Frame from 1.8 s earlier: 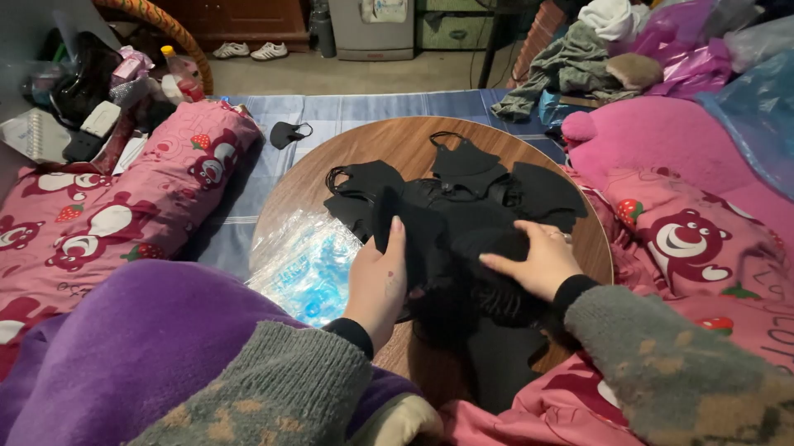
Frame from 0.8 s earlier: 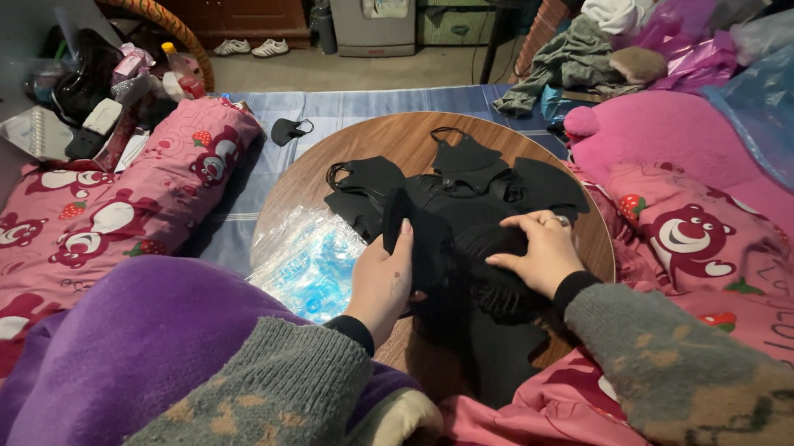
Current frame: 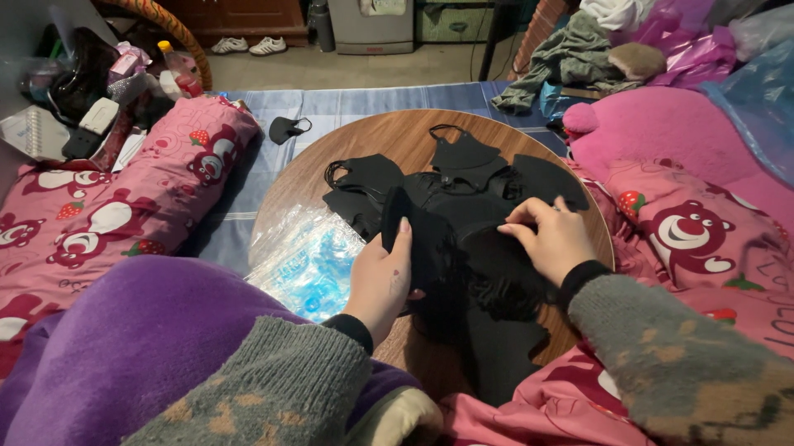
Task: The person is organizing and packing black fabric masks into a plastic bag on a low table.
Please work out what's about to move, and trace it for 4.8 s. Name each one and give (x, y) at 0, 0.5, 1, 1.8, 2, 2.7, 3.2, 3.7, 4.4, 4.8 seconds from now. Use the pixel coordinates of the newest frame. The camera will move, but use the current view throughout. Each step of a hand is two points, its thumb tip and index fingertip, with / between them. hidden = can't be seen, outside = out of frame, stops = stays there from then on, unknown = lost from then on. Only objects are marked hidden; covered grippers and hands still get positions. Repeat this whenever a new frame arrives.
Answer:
stack of black fabric masks: (417, 243) (417, 245) (420, 246) (427, 245) (406, 235) (439, 247) (443, 247) (444, 249) (401, 234) (403, 239)
black fabric mask: (499, 250) (500, 250) (506, 239) (486, 223) (462, 205) (449, 241) hidden hidden hidden hidden
left hand: (408, 218)/(414, 241) (408, 218)/(412, 243) (416, 221)/(416, 241) (435, 218)/(440, 245) (415, 205)/(421, 231) (383, 180)/(442, 219) (449, 227)/(456, 243) (449, 223)/(456, 249) (405, 209)/(413, 230) (403, 211)/(407, 234)
right hand: (503, 227)/(511, 222) (507, 219)/(511, 216) (499, 196)/(498, 191) (487, 186)/(514, 157) (489, 188)/(495, 192) (454, 216)/(451, 193) (460, 210)/(461, 188) (452, 238)/(452, 205) (506, 214)/(522, 200) (497, 255)/(537, 237)

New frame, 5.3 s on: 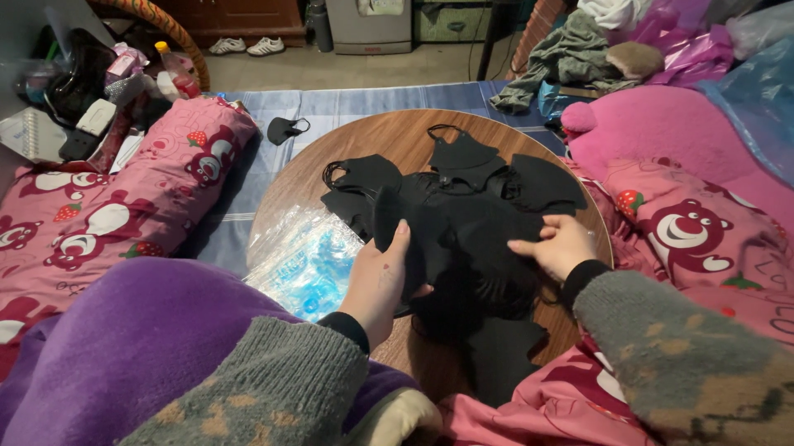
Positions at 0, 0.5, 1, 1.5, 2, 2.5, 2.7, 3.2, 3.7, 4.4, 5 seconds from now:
stack of black fabric masks: (409, 243) (411, 244) (412, 244) (438, 249) (450, 250) (442, 252) (437, 244) (394, 231) (410, 239) (413, 241) (438, 245)
black fabric mask: (499, 242) (502, 224) (520, 189) (452, 241) (454, 247) hidden hidden hidden hidden hidden hidden
black fabric mask: hidden hidden hidden hidden hidden hidden hidden (489, 236) (491, 234) (516, 188) (448, 234)
left hand: (407, 216)/(408, 238) (408, 215)/(409, 238) (412, 214)/(412, 237) (394, 182)/(442, 222) (457, 234)/(463, 252) (452, 228)/(458, 257) (439, 214)/(446, 243) (391, 205)/(400, 230) (410, 210)/(415, 236) (412, 215)/(417, 240) (381, 187)/(436, 232)
right hand: (513, 245)/(545, 224) (522, 207)/(543, 201) (544, 152)/(547, 160) (465, 205)/(469, 195) (460, 213)/(466, 209) (449, 219)/(442, 194) (455, 247)/(451, 195) (499, 237)/(534, 229) (491, 255)/(523, 240) (537, 168)/(553, 172) (453, 216)/(455, 188)

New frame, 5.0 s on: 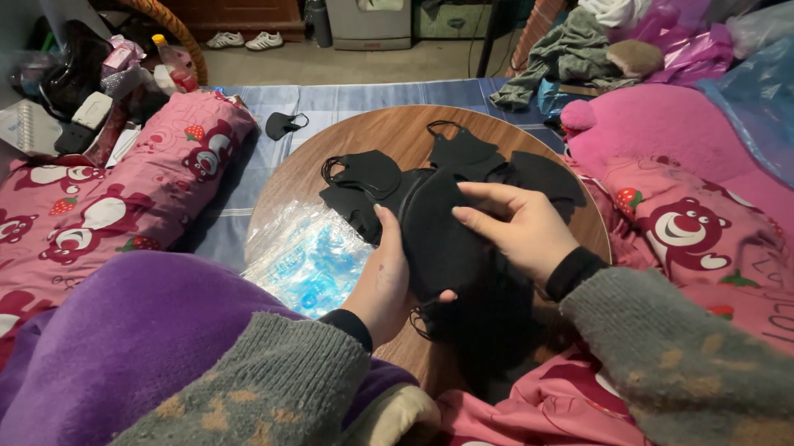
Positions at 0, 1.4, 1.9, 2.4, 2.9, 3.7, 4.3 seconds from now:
stack of black fabric masks: (437, 242) (446, 245) (448, 250) (415, 236) (401, 236) (407, 239) (410, 239)
black fabric mask: hidden hidden hidden hidden (492, 236) (489, 232) (511, 205)
left hand: (379, 183)/(435, 229) (467, 248)/(457, 266) (457, 245)/(451, 267) (405, 200)/(414, 226) (397, 203)/(404, 227) (401, 207)/(406, 233) (400, 208)/(406, 236)
right hand: (452, 213)/(453, 185) (446, 208)/(431, 179) (438, 229)/(443, 176) (474, 236)/(473, 219) (500, 258)/(529, 224) (515, 220)/(527, 210) (526, 165)/(539, 161)

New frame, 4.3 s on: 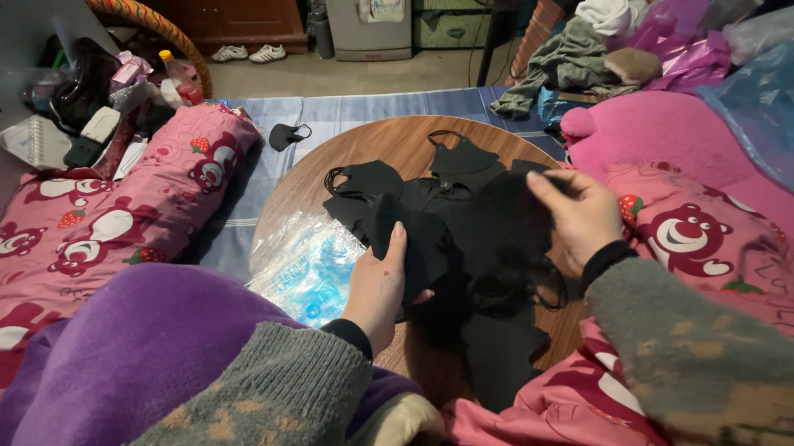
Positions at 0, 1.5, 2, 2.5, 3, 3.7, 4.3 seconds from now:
stack of black fabric masks: (411, 248) (448, 257) (439, 249) (401, 236) (414, 245) stops
black fabric mask: (511, 213) (452, 254) hidden hidden hidden hidden hidden
black fabric mask: hidden hidden hidden (492, 244) (492, 244) (491, 242) (505, 209)
left hand: (400, 217)/(407, 245) (466, 243)/(463, 260) (443, 225)/(451, 251) (396, 212)/(406, 235) (408, 219)/(409, 243) (411, 218)/(413, 243) (414, 216)/(418, 241)
right hand: (525, 173)/(538, 169) (444, 221)/(444, 206) (455, 253)/(451, 204) (485, 251)/(499, 217) (498, 265)/(519, 222) (501, 245)/(515, 235) (532, 163)/(527, 166)

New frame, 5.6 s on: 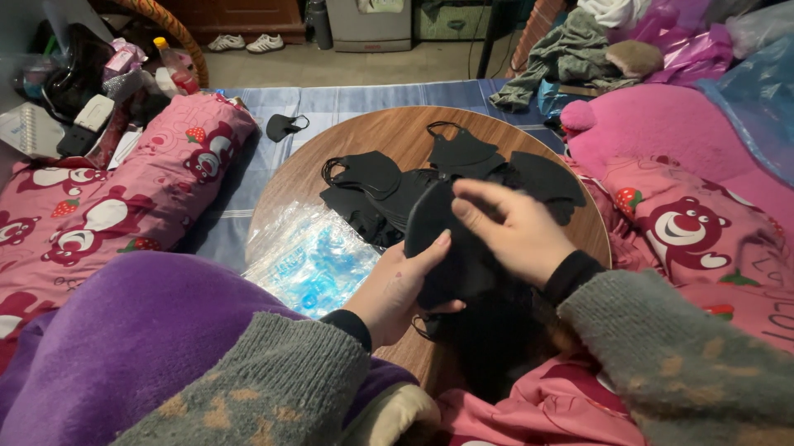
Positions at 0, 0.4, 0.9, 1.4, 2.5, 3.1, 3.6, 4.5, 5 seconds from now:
stack of black fabric masks: (447, 245) (443, 251) (413, 230) (449, 240) (476, 230) (475, 233) (475, 238) (460, 275) (478, 264)
clear plastic bag: hidden hidden hidden hidden (331, 256) (329, 257) (330, 256) (409, 220) (426, 220)
left hand: (456, 228)/(459, 244) (452, 228)/(451, 251) (405, 199)/(409, 223) (448, 219)/(438, 240) (383, 307)/(358, 303) (379, 304)/(354, 292) (384, 285)/(328, 268) (411, 259)/(411, 248) (448, 283)/(454, 259)
right hand: (450, 199)/(451, 188) (445, 220)/(434, 200) (480, 237)/(479, 218) (474, 216)/(476, 190) (481, 193)/(481, 200) (475, 202)/(474, 205) (472, 207)/(473, 208) (455, 239)/(449, 251) (470, 214)/(454, 231)

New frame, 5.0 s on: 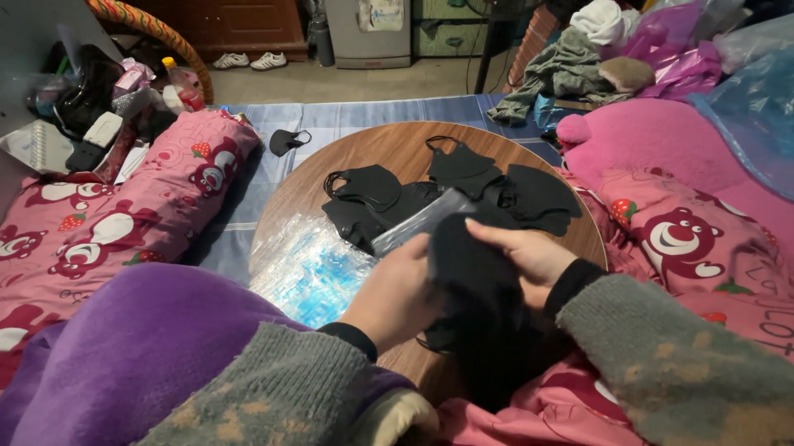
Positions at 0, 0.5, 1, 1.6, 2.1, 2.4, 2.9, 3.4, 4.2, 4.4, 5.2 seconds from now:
stack of black fabric masks: (474, 273) (474, 247) (476, 265) (476, 255) (477, 253) (479, 253) (483, 256) (485, 259) (488, 252) (467, 252) (459, 264)
clear plastic bag: (422, 229) (427, 210) (417, 236) (421, 221) (422, 222) (424, 222) (423, 226) (427, 236) (415, 198) (398, 179) (446, 220)
left hand: (444, 291)/(450, 267) (423, 222)/(436, 243) (378, 212)/(377, 212) (363, 203)/(354, 194) (388, 219)/(370, 181) (380, 209)/(378, 190) (347, 208)/(360, 204) (368, 213)/(373, 210) (342, 176)/(370, 178) (361, 173)/(383, 170) (427, 221)/(440, 214)
right hand: (465, 223)/(450, 240) (480, 197)/(471, 208) (465, 228)/(467, 242) (469, 215)/(468, 226) (472, 211)/(470, 222) (472, 212)/(470, 223) (472, 217)/(471, 226) (472, 225)/(472, 230) (480, 216)/(482, 221) (454, 232)/(453, 224) (439, 256)/(440, 244)

